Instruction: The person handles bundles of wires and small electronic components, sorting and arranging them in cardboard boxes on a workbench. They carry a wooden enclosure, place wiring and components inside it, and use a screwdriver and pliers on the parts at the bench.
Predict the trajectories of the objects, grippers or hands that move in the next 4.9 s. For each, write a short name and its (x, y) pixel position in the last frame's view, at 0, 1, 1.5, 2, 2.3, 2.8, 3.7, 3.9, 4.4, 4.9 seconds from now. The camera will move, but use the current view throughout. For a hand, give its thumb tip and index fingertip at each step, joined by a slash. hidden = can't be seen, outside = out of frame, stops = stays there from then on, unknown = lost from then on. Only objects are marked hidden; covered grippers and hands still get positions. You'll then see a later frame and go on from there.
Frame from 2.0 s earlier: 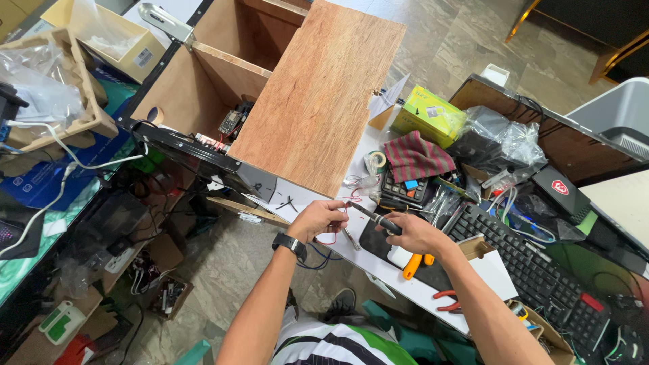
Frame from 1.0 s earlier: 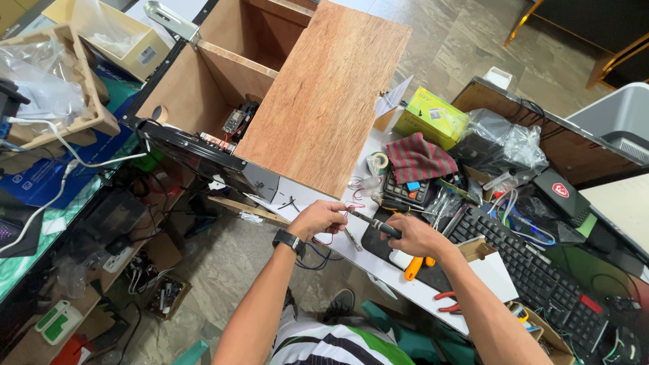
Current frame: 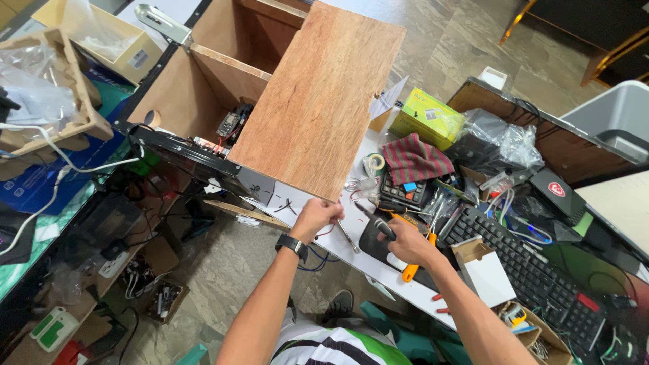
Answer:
short red wire with black connector: (331, 221) (319, 220) (333, 227) (332, 254) (341, 262) (308, 260) (353, 246) (356, 247) (356, 266) (302, 298)
left hand: (342, 205)/(344, 211) (304, 203)/(299, 201) (311, 223)/(307, 221) (327, 241)/(327, 236) (338, 266)/(340, 262) (281, 255)/(281, 248) (325, 252)/(324, 247) (337, 251)/(336, 245) (348, 275)/(352, 266) (297, 318)/(300, 300)
right hand: (391, 243)/(381, 238) (359, 246)/(369, 232) (348, 243)/(343, 232) (339, 260)/(355, 272) (339, 267)/(346, 276) (331, 265)/(336, 268) (380, 243)/(382, 239) (373, 244)/(375, 238) (355, 251)/(358, 244) (304, 282)/(306, 269)

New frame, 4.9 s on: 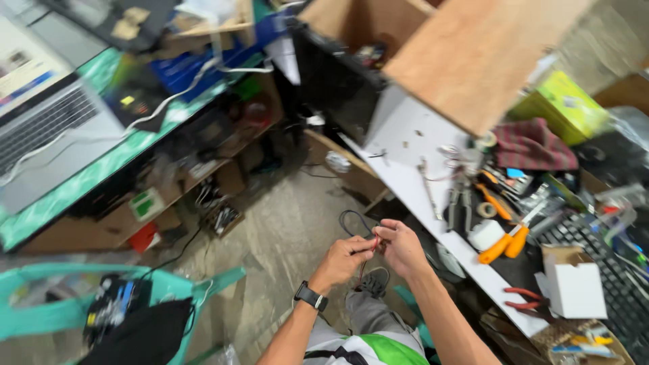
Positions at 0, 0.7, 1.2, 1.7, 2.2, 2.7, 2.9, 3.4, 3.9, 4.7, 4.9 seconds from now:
short red wire with black connector: (376, 241) (267, 267) (237, 281) (224, 280) (213, 280) (217, 269) (230, 261) (234, 238) (248, 231) (261, 222) (266, 223)
left hand: (371, 254)/(377, 241) (263, 275)/(264, 265) (236, 292)/(233, 285) (222, 289)/(222, 281) (211, 288)/(211, 279) (214, 276)/(215, 267) (225, 276)/(225, 267) (235, 248)/(231, 244) (249, 240)/(246, 237) (234, 227)/(226, 218) (240, 232)/(231, 222)
right hand: (381, 228)/(382, 219) (268, 262)/(266, 263) (237, 269)/(237, 272) (227, 273)/(226, 269) (210, 278)/(211, 275) (228, 283)/(226, 277) (239, 271)/(240, 268) (247, 246)/(248, 242) (251, 236)/(250, 235) (263, 225)/(260, 227) (268, 225)/(265, 227)

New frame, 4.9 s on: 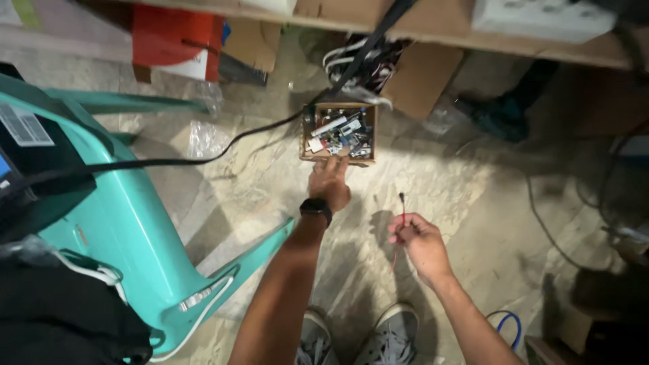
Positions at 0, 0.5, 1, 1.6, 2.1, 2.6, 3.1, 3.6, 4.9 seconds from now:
short red wire with black connector: (403, 220) (411, 225) (409, 231) (422, 234) (428, 231) (403, 239) (379, 239) hidden (420, 212)
small cardboard tray of electronic components: (339, 133) (366, 206) (370, 207) (368, 207) (369, 208) (368, 207) (372, 209) (374, 208) (424, 242)
white marker with black cap: (331, 126) (331, 126) (361, 198) (332, 177) (337, 180) (362, 197) (370, 205) stops
brown cardboard box with hinged lid: (387, 71) (387, 71) (387, 71) (387, 71) (387, 71) (387, 71) (387, 71) (387, 71) (369, 150)
large tangled bundle of wires and cables: (361, 67) (361, 67) (361, 67) hidden hidden hidden hidden hidden (349, 154)
left hand: (346, 182)/(348, 150) (336, 218)/(339, 206) (352, 193)/(334, 183) (322, 192)/(324, 185) (324, 196)/(335, 201) (333, 210)/(336, 204) (334, 228)/(341, 213) (337, 231)/(345, 221) (352, 217)/(347, 208)
right hand: (402, 228)/(393, 224) (394, 227)/(396, 222) (399, 228)/(399, 221) (408, 230)/(407, 230) (411, 231)/(408, 233) (395, 236)/(395, 224) (373, 242)/(367, 232) (367, 229)/(364, 207) (403, 219)/(401, 213)

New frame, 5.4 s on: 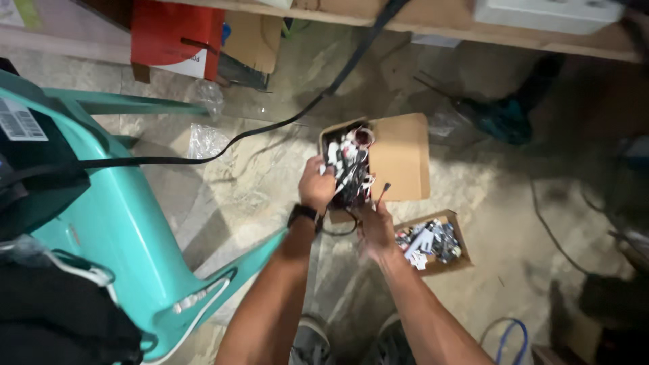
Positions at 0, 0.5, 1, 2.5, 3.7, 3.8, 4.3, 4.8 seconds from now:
short red wire with black connector: (379, 201) (430, 311) hidden hidden hidden hidden hidden hidden
brown cardboard box with hinged lid: (371, 164) (400, 266) hidden hidden hidden hidden hidden hidden
large tangled bundle of wires and cables: (349, 167) (363, 274) hidden hidden hidden hidden hidden hidden
left hand: (334, 158)/(321, 146) (338, 272)/(334, 260) outside unknown
right hand: (359, 188)/(351, 190) (403, 334)/(398, 296) unknown

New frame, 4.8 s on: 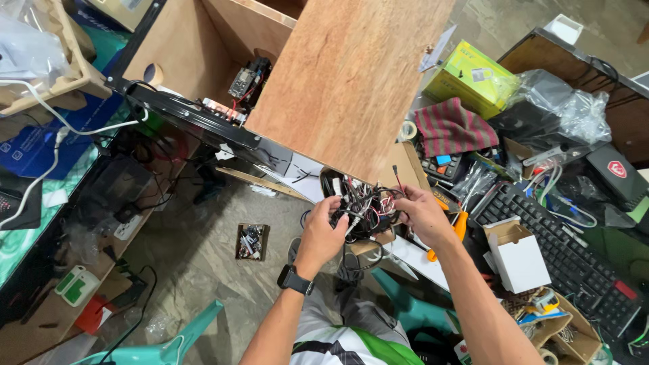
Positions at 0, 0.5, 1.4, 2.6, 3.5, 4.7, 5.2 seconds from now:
large tangled bundle of wires and cables: (365, 207) (370, 205) (368, 200) (361, 193) (338, 202) (315, 198) (302, 207)
left hand: (345, 217)/(336, 199) (352, 229)/(337, 208) (373, 212)/(340, 193) (377, 202)/(337, 171) (323, 190)/(321, 173) (283, 193)/(279, 192) (273, 212)/(270, 210)
right hand: (394, 203)/(389, 194) (405, 196)/(401, 188) (400, 192)/(390, 190) (388, 196)/(379, 198) (391, 194)/(384, 193) (401, 193)/(395, 189) (389, 192)/(385, 192)

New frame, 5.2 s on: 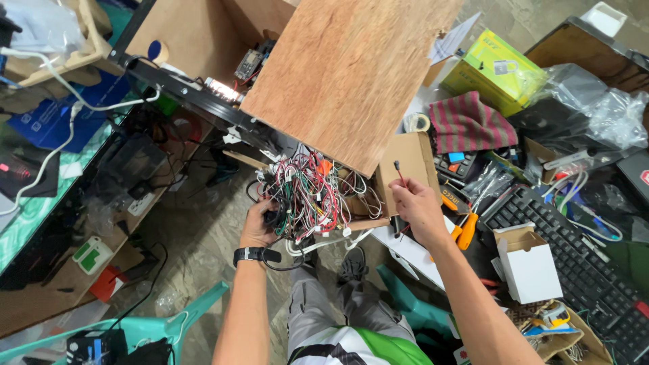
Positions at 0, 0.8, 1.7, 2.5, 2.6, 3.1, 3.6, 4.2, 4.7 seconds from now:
short red wire with black connector: (403, 180) hidden (431, 143) (407, 166) (401, 165) (422, 167) (424, 167) (426, 168) (406, 171)
large tangled bundle of wires and cables: (305, 196) (299, 205) (298, 202) (298, 206) (299, 206) (300, 201) (312, 201) (335, 195) (366, 192)
small bunch of white and red wires: (360, 193) hidden (404, 175) (379, 192) (374, 192) (363, 194) (363, 194) hidden hidden
left hand: (276, 199)/(273, 196) (270, 213)/(269, 211) (273, 209)/(268, 206) (271, 217)/(272, 209) (271, 216)/(272, 208) (269, 210)/(267, 206) (279, 204)/(285, 198) (317, 189)/(317, 163) (357, 195)/(352, 168)
right hand: (395, 187)/(391, 186) (356, 181)/(365, 161) (420, 157)/(423, 142) (404, 177)/(402, 169) (395, 177)/(393, 168) (415, 172)/(413, 170) (416, 171)/(414, 170) (421, 172)/(418, 172) (402, 180)/(393, 172)

